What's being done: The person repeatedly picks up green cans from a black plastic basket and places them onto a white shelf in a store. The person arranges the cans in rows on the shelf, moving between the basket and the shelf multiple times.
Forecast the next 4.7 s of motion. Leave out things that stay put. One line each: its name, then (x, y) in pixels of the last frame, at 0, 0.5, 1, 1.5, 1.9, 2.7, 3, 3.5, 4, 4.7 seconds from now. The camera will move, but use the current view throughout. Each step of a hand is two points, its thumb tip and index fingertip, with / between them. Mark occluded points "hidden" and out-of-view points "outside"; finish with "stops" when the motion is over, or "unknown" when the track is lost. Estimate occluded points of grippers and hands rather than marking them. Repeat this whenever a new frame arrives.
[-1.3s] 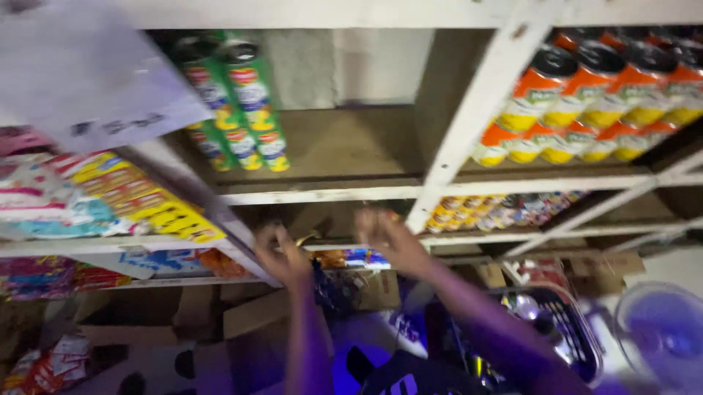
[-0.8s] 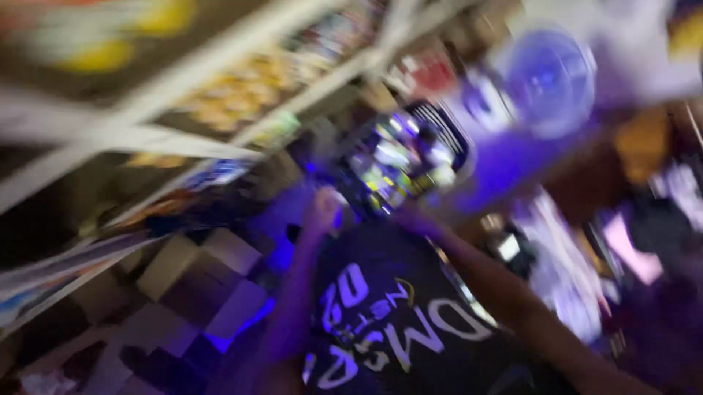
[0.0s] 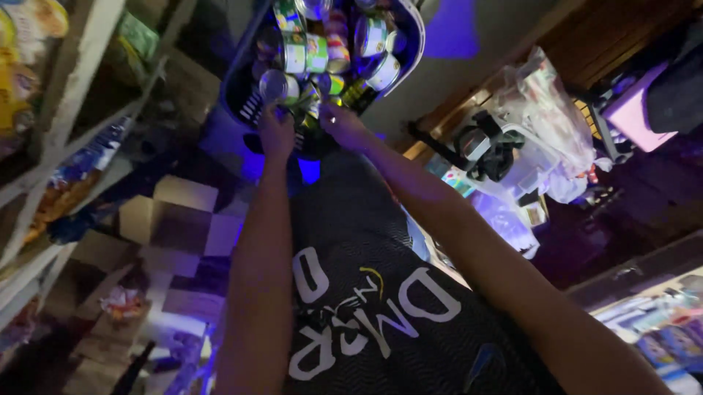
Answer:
short green-label can: (278, 87) (286, 101) (286, 101) (263, 109) (278, 130) (258, 161) (161, 202) outside outside outside
left hand: (289, 113)/(274, 100) (274, 98)/(275, 105) (279, 109)/(276, 96) (263, 126)/(244, 91) (270, 144)/(255, 124) (242, 181)/(230, 163) (162, 228)/(141, 208) outside outside outside
right hand: (322, 122)/(321, 113) (304, 117)/(301, 99) (314, 108)/(309, 88) (287, 120)/(280, 95) (286, 145)/(282, 108) (271, 166)/(256, 136) (183, 217)/(144, 173) outside outside outside

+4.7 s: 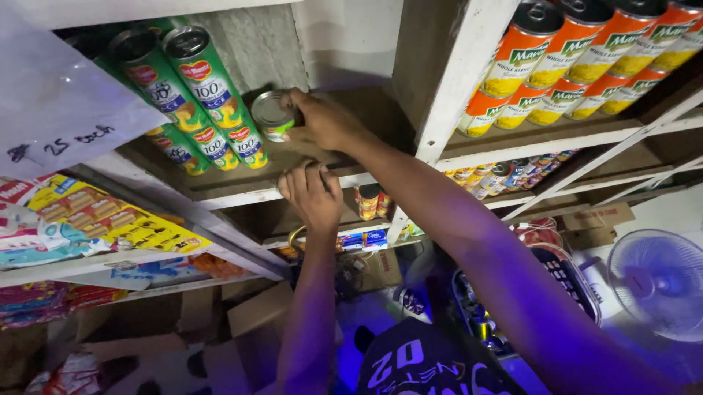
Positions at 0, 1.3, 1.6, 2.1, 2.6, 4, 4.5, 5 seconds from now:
short green-label can: (275, 115) (264, 102) (262, 105) (257, 100) (249, 86) hidden hidden hidden
short green-label can: (537, 281) (537, 281) (537, 281) (537, 281) (537, 281) (537, 281) (475, 309) (465, 314)
short green-label can: (546, 292) (546, 292) (546, 292) (546, 292) (546, 292) (546, 292) (512, 322) (511, 317)
left hand: (324, 168)/(319, 166) (318, 158)/(315, 157) (315, 156)/(314, 156) (314, 156)/(314, 156) (314, 154)/(314, 154) (461, 320)/(459, 313) (460, 307)/(446, 306) (457, 326)/(449, 309)
right hand: (286, 138)/(286, 102) (278, 126)/(273, 87) (275, 129)/(266, 90) (270, 124)/(263, 88) (264, 112)/(257, 73) (480, 341)/(482, 338) (475, 342)/(481, 334) (477, 340)/(484, 332)

